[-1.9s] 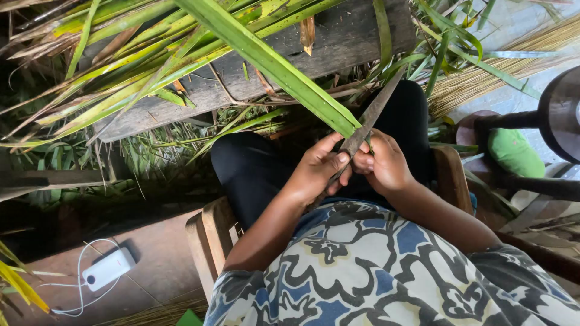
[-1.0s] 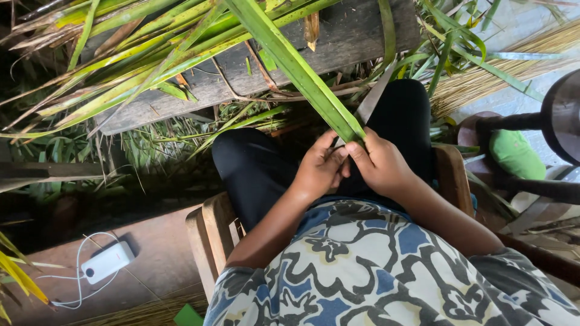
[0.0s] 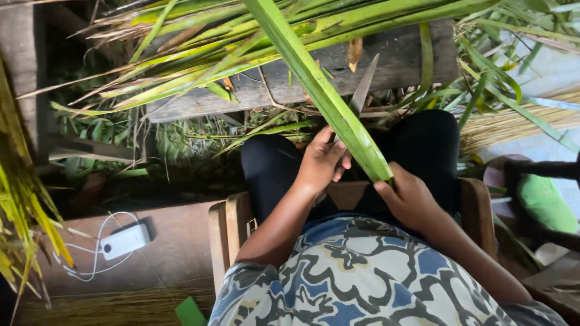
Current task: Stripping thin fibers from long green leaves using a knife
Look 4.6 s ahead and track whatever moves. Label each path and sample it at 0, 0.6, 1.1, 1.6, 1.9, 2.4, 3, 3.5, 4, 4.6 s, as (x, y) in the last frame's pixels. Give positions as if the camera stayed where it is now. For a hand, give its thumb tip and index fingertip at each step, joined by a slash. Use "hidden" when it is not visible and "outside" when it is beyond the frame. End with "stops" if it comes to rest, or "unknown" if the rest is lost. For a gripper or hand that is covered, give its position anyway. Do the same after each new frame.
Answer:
long metal knife: (350, 118) (363, 125) (372, 126) (371, 125) (370, 126) (370, 123) (359, 117) (357, 116) (338, 104) (356, 112)
long green palm leaf with thin midrib: (314, 83) (311, 75) (320, 73) (318, 71) (316, 72) (309, 69) (311, 71) (306, 74) (300, 76) (311, 72)
left hand: (342, 143)/(346, 126) (355, 151)/(358, 133) (361, 153)/(363, 132) (359, 151)/(363, 132) (358, 151)/(361, 133) (359, 151)/(362, 134) (352, 144)/(355, 126) (349, 143)/(352, 125) (332, 132)/(334, 113) (350, 140)/(349, 120)
right hand: (376, 183)/(384, 180) (373, 156)/(368, 152) (381, 158)/(377, 157) (379, 157)/(375, 155) (378, 156)/(375, 152) (380, 157)/(379, 151) (385, 162)/(383, 157) (389, 164)/(386, 159) (393, 170)/(390, 165) (379, 159)/(378, 147)

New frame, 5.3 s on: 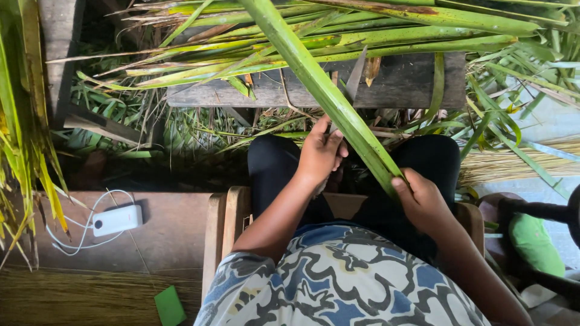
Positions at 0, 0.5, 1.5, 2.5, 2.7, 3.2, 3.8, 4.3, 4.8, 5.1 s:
long metal knife: (340, 113) (349, 121) (332, 113) (344, 120) (339, 122) (350, 132) (348, 128) (340, 127) (325, 118) (316, 112)
long green palm leaf with thin midrib: (322, 89) (324, 86) (323, 97) (337, 104) (337, 108) (352, 118) (353, 120) (361, 133) (369, 139) (387, 145)
left hand: (338, 131)/(337, 112) (347, 136)/(345, 115) (330, 126)/(330, 107) (343, 132)/(339, 112) (338, 131)/(335, 110) (353, 141)/(349, 119) (346, 137)/(341, 117) (340, 131)/(335, 111) (326, 120)/(318, 103) (318, 116)/(307, 96)
right hand: (397, 181)/(394, 176) (355, 189)/(383, 155) (401, 180)/(408, 168) (400, 179)/(405, 162) (402, 183)/(407, 166) (383, 182)/(396, 160) (398, 181)/(402, 171) (410, 189)/(412, 170) (431, 199)/(432, 188) (460, 201)/(461, 189)

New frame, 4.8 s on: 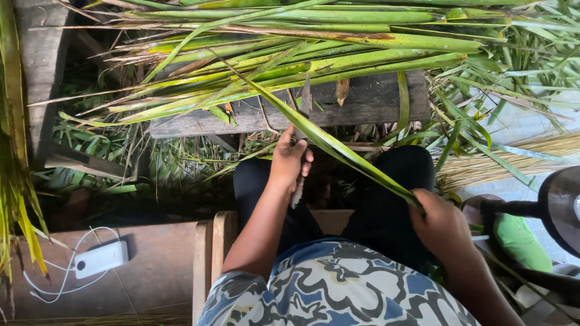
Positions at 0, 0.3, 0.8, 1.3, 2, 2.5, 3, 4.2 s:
long metal knife: (302, 138) (293, 133) (282, 131) (272, 127) (253, 126) (248, 130) (291, 139) (319, 136)
long green palm leaf with thin midrib: (344, 154) (361, 158) (383, 162) (398, 162) (421, 161) (447, 150) (394, 161) (377, 167)
left hand: (303, 139)/(295, 124) (294, 137)/(283, 119) (283, 133)/(273, 117) (274, 131)/(262, 114) (254, 128)/(240, 110) (248, 133)/(232, 116) (292, 149)/(280, 129) (319, 144)/(319, 116)
right hand: (408, 206)/(409, 195) (435, 205)/(435, 193) (465, 206)/(461, 193) (486, 207)/(481, 192) (505, 189)/(509, 185) (472, 173)/(473, 162) (398, 156)/(402, 143) (393, 176)/(386, 169)

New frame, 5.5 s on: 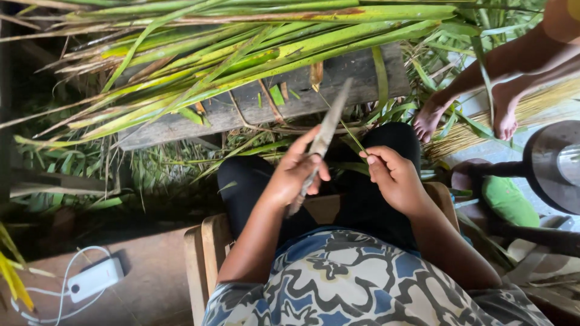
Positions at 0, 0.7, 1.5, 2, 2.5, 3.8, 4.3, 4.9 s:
long metal knife: (321, 145) (313, 142) (296, 135) (305, 145) (295, 140) (307, 151) stops
long green palm leaf with thin midrib: (361, 149) (347, 160) (348, 169) stops
left hand: (317, 158)/(317, 127) (310, 153)/(310, 117) (297, 142)/(293, 114) (304, 155)/(303, 124) (294, 148)/(292, 118) (304, 163)/(306, 128) (305, 161)/(308, 129) (308, 164)/(311, 130)
right hand: (371, 159)/(363, 155) (360, 170)/(355, 167) (361, 181)/(356, 176) (361, 180)/(357, 175) (363, 182)/(358, 175) (364, 177)/(362, 168) (365, 177)/(361, 169) (367, 181)/(362, 173)

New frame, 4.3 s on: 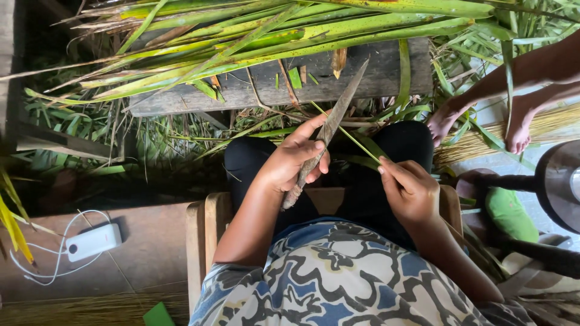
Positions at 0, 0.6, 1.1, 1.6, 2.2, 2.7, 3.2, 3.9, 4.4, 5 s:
long metal knife: (326, 134) (329, 135) (318, 127) (307, 126) (308, 123) (329, 136) (329, 136) (324, 132) (348, 148) (342, 140)
left hand: (322, 145)/(329, 112) (325, 148)/(332, 113) (316, 140)/(320, 106) (309, 130)/(310, 101) (307, 131)/(310, 98) (325, 146)/(333, 112) (325, 150)/(332, 113) (322, 141)/(327, 108) (343, 158)/(355, 124) (339, 147)/(344, 114)

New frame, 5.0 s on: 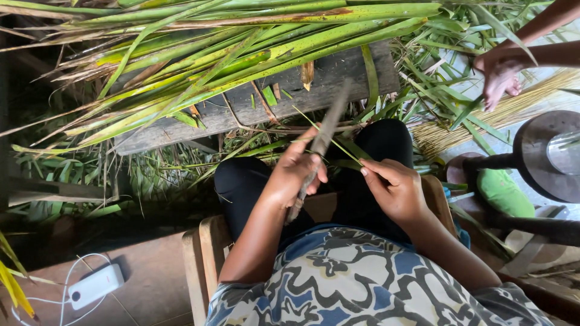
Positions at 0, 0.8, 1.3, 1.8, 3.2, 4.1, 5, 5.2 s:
long metal knife: (319, 149) (321, 152) (318, 149) (317, 144) (324, 153) (309, 143) (329, 159) (328, 159)
left hand: (316, 157)/(316, 125) (319, 162)/(321, 130) (318, 155)/(320, 123) (315, 155)/(315, 119) (319, 167)/(325, 131) (306, 155)/(307, 120) (326, 169)/(331, 137) (324, 169)/(331, 137)
right hand: (364, 171)/(360, 161) (363, 167)/(360, 157) (366, 168)/(362, 159) (365, 160)/(361, 152) (361, 164)/(355, 161) (363, 173)/(356, 169) (355, 159)/(352, 151) (358, 158)/(354, 151)

